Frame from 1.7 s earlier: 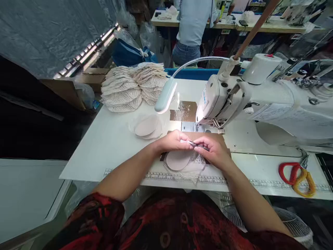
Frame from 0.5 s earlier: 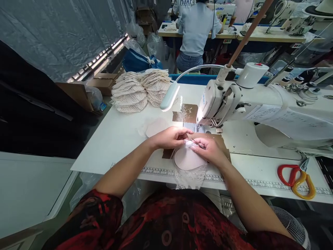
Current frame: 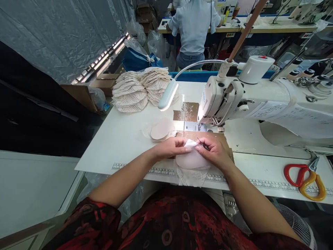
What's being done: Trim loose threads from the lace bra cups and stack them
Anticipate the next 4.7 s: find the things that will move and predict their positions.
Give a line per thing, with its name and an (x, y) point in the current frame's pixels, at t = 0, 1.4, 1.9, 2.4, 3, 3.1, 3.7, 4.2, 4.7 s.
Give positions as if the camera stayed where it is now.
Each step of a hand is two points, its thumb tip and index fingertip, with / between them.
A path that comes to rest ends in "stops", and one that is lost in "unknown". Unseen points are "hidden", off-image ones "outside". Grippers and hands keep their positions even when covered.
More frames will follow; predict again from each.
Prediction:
small metal thread snips: (203, 144) (199, 143) (200, 142) (198, 140) (200, 143) (200, 143) (200, 144) (200, 143) (200, 141)
pale pink lace bra cup: (191, 160) (186, 146) (189, 149) (186, 145) (186, 144) (186, 144) (185, 139) stops
left hand: (191, 151)/(192, 147) (191, 126)/(192, 126) (195, 140)/(197, 134) (192, 134)/(196, 126) (196, 141)/(199, 133) (195, 141)/(198, 133) (193, 137)/(196, 133) (191, 136)/(197, 133) (191, 134)/(196, 129)
right hand: (196, 147)/(195, 146) (204, 145)/(197, 136) (204, 143)/(197, 135) (202, 141)/(197, 133) (206, 144)/(198, 135) (206, 144)/(198, 135) (208, 144)/(198, 136) (206, 142)/(198, 135) (206, 141)/(198, 133)

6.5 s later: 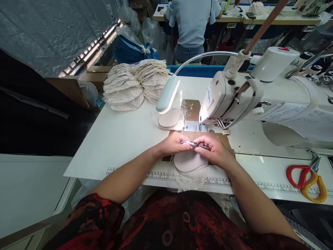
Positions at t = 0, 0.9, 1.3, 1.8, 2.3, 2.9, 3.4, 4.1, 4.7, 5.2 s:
small metal thread snips: (201, 146) (203, 163) (194, 143) (193, 140) (194, 142) (193, 144) (195, 139) (195, 136) (190, 141) (189, 142)
pale pink lace bra cup: (190, 162) (201, 179) stops
pale pink lace bra cup: (169, 118) (169, 137) (174, 149) (175, 158) stops
left hand: (195, 149)/(193, 150) (174, 127)/(177, 121) (178, 132)/(180, 130) (187, 147)/(185, 146) (187, 146)/(184, 149) (184, 150)/(187, 150) (176, 145)/(179, 140) (185, 144)/(185, 146) (186, 143)/(186, 144) (187, 146)/(183, 147)
right hand: (196, 149)/(193, 145) (208, 167)/(204, 169) (184, 147)/(192, 148) (186, 144)/(184, 139) (191, 145)/(188, 142) (186, 146)/(184, 139) (186, 143)/(186, 141) (191, 139)/(187, 136) (188, 144)/(186, 140) (188, 145)/(186, 143)

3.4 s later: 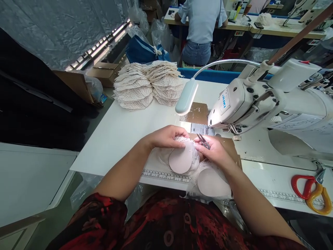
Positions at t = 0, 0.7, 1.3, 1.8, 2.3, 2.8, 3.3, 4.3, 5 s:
pale pink lace bra cup: (182, 158) (183, 157) (184, 157) (184, 159) (184, 162) (189, 157) stops
left hand: (186, 147)/(188, 142) (195, 146)/(194, 148) (197, 145)/(195, 146) (197, 148)/(192, 149) (197, 149)/(196, 149) (192, 141)/(188, 144) (195, 144)/(192, 145) (194, 139)/(195, 141) (193, 140)/(190, 143)
right hand: (195, 145)/(194, 143) (201, 141)/(196, 139) (197, 146)/(194, 142) (198, 148)/(195, 145) (194, 148)/(193, 138) (199, 144)/(197, 145) (197, 144)/(196, 146) (200, 144)/(199, 135) (200, 143)/(200, 133)

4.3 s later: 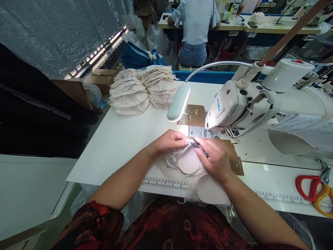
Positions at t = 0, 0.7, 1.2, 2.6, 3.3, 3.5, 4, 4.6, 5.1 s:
pale pink lace bra cup: (187, 160) (189, 161) (188, 161) (190, 162) (190, 161) (191, 161) (189, 168) (187, 168) (188, 165)
left hand: (191, 144)/(193, 145) (191, 144)/(188, 148) (194, 146)/(193, 148) (192, 144)/(190, 148) (192, 143)/(192, 147) (193, 145)/(192, 147) (187, 144)/(178, 141) (189, 146)/(189, 150) (189, 143)/(186, 148)
right hand: (198, 149)/(197, 138) (198, 147)/(198, 136) (197, 146)/(199, 139) (197, 152)/(195, 141) (197, 149)/(194, 139) (197, 147)/(197, 137) (193, 152)/(201, 156) (192, 151)/(200, 157) (201, 149)/(199, 143)

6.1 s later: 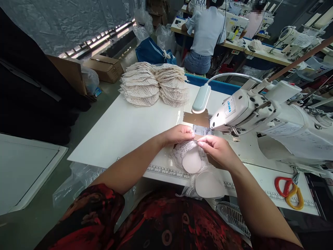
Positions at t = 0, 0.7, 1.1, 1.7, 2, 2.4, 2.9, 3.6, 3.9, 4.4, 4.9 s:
pale pink lace bra cup: (191, 158) (192, 159) (191, 156) (196, 151) (194, 145) (195, 143) (195, 141) (196, 137) stops
left hand: (197, 137)/(190, 141) (197, 137)/(190, 140) (195, 128)/(191, 133) (192, 155)/(198, 149) (199, 141)/(200, 137) (202, 144)/(203, 133) (203, 143)/(203, 131) (192, 131)/(183, 132) (203, 135)/(196, 130) (201, 136)/(198, 134) (200, 136)/(198, 134)
right hand: (200, 143)/(198, 145) (200, 144)/(198, 145) (203, 144)/(200, 144) (213, 145)/(208, 144) (205, 146)/(205, 146) (206, 147)/(204, 140) (207, 146)/(205, 140) (207, 147)/(205, 149) (208, 147)/(204, 147) (214, 147)/(206, 143) (213, 146)/(205, 140)

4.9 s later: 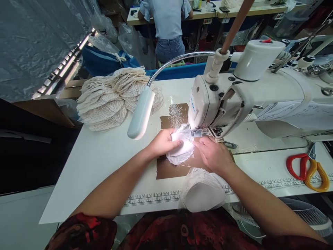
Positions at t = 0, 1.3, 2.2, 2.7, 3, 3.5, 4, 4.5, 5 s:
small metal thread snips: (227, 144) (227, 144) (227, 144) (227, 144) (227, 144) (215, 142) (203, 147) (201, 153) (201, 151)
pale pink lace bra cup: (181, 144) (180, 140) (180, 138) (179, 134) (174, 136) (159, 158) (163, 156) (183, 174) (182, 170)
left hand: (183, 143)/(182, 139) (180, 136)/(180, 131) (179, 133)/(180, 128) (174, 135)/(175, 123) (167, 138)/(166, 124) (135, 168)/(130, 158) (164, 146)/(157, 145) (192, 164)/(179, 157) (188, 159)/(183, 151)
right hand: (203, 147)/(194, 142) (205, 145)/(196, 142) (203, 146)/(194, 140) (200, 144)/(196, 143) (201, 146)/(197, 147) (217, 144)/(214, 139) (205, 147)/(201, 147) (191, 157)/(191, 153) (193, 154)/(192, 155)

